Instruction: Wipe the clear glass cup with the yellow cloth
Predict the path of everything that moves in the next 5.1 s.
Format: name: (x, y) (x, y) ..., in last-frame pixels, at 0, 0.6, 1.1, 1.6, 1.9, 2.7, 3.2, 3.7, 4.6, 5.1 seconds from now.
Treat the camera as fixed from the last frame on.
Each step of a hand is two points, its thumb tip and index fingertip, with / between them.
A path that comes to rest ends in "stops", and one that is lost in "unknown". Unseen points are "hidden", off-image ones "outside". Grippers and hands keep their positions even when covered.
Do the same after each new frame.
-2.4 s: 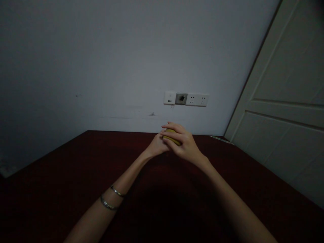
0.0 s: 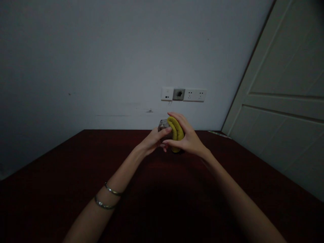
left hand: (172, 129)/(173, 132) (167, 132)/(173, 136) (174, 148)/(165, 113) (175, 146)/(169, 127) (176, 142)/(168, 126) (178, 146)/(172, 124) (178, 142)/(170, 123) (178, 144)/(172, 124) (176, 145)/(172, 123) (174, 143)/(174, 128)
right hand: (164, 142)/(167, 114) (163, 143)/(166, 114) (167, 128)/(171, 116) (167, 123)/(167, 125) (178, 116)/(170, 113) (174, 126)/(166, 124) (174, 120)/(167, 120) (174, 120)/(167, 119) (169, 125)/(163, 123) (166, 132)/(159, 129)

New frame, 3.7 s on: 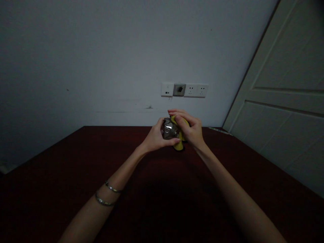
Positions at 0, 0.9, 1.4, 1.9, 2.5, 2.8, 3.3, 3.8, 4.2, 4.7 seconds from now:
yellow cloth: (180, 132) (180, 133) (175, 128) (179, 131) (180, 133) (178, 133) (174, 130) (180, 129) (179, 133) (176, 132)
left hand: (179, 141)/(173, 121) (177, 142)/(173, 119) (175, 141)/(175, 125) (178, 143)/(176, 124) (180, 141)/(175, 121) (178, 138)/(174, 124) (172, 125)/(174, 125) (166, 141)/(176, 132) (175, 145)/(172, 116) (176, 140)/(169, 121)
right hand: (175, 117)/(168, 116) (170, 122)/(163, 120) (166, 130)/(159, 127) (170, 127)/(163, 124) (173, 121)/(165, 119) (175, 118)/(167, 113) (162, 146)/(165, 109) (168, 135)/(175, 105) (169, 122)/(167, 120) (176, 117)/(170, 107)

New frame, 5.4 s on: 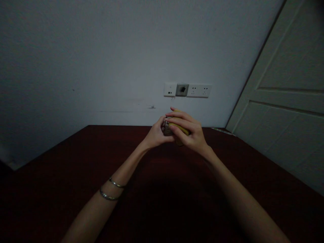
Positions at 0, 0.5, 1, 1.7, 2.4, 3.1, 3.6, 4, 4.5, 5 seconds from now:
clear glass cup: (168, 127) (169, 126) (170, 127) (170, 127) (174, 130) (173, 129) (174, 129) (173, 129) (169, 127) (168, 128)
yellow cloth: (180, 128) (180, 129) (181, 129) (183, 128) (184, 136) (184, 129) (181, 134) (181, 133) (177, 133) (172, 130)
left hand: (179, 138)/(174, 119) (179, 136)/(173, 118) (181, 139)/(174, 119) (180, 139)/(172, 116) (181, 145)/(177, 118) (181, 141)/(177, 120) (181, 139)/(177, 122) (181, 138)/(176, 127) (174, 125)/(175, 126) (171, 121)/(173, 131)
right hand: (173, 127)/(165, 121) (173, 122)/(166, 116) (175, 121)/(169, 114) (173, 121)/(167, 114) (177, 116)/(173, 114) (176, 120)/(168, 117) (177, 119)/(170, 118) (177, 119)/(170, 118) (176, 118)/(169, 112) unknown

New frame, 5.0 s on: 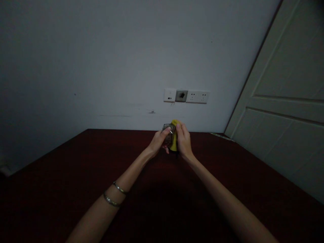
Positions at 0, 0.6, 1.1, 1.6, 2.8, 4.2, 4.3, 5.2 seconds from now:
clear glass cup: (168, 134) (162, 136) (158, 139) (159, 138) (165, 145) (164, 138) stops
yellow cloth: (172, 136) (167, 133) (157, 135) (160, 136) (168, 140) (173, 129) (176, 129) (175, 122)
left hand: (171, 128)/(173, 137) (160, 127)/(166, 137) (153, 126)/(165, 135) (154, 125)/(168, 135) (163, 130)/(170, 146) (156, 125)/(172, 140) (154, 124)/(173, 136) (155, 126)/(173, 137)

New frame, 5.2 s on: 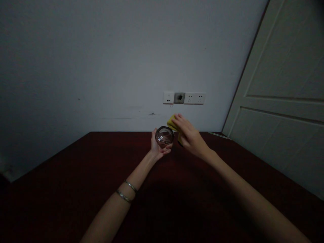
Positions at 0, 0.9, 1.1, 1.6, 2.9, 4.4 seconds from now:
clear glass cup: (165, 137) (168, 140) (166, 138) (162, 138) (168, 144) (170, 147)
yellow cloth: (174, 125) (178, 136) (178, 139) (166, 140) (184, 144) (172, 140)
left hand: (156, 128)/(172, 137) (160, 131)/(174, 141) (158, 130)/(173, 138) (156, 132)/(168, 137) (160, 132)/(176, 144) (170, 133)/(178, 137)
right hand: (182, 135)/(171, 119) (179, 135)/(172, 126) (180, 139)/(172, 128) (172, 151)/(164, 138) (186, 139)/(177, 129) (179, 152)/(174, 138)

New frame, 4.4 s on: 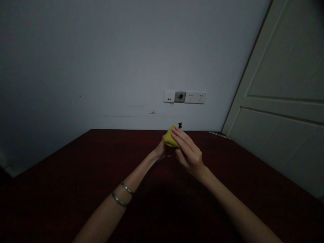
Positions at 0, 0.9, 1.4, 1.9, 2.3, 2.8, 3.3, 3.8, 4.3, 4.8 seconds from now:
clear glass cup: (170, 145) (165, 142) (163, 140) (161, 139) (159, 138) (161, 141) (161, 140) (161, 138) (160, 137) (162, 141)
yellow cloth: (171, 137) (165, 136) (164, 136) (161, 137) (161, 132) (165, 134) (165, 136) (167, 133) (161, 136) (162, 134)
right hand: (178, 149)/(173, 135) (166, 147)/(159, 135) (166, 146)/(158, 135) (163, 145)/(156, 136) (163, 140)/(157, 132) (167, 142)/(160, 133) (168, 145)/(161, 135) (171, 141)/(165, 131) (166, 145)/(158, 136) (165, 141)/(158, 132)

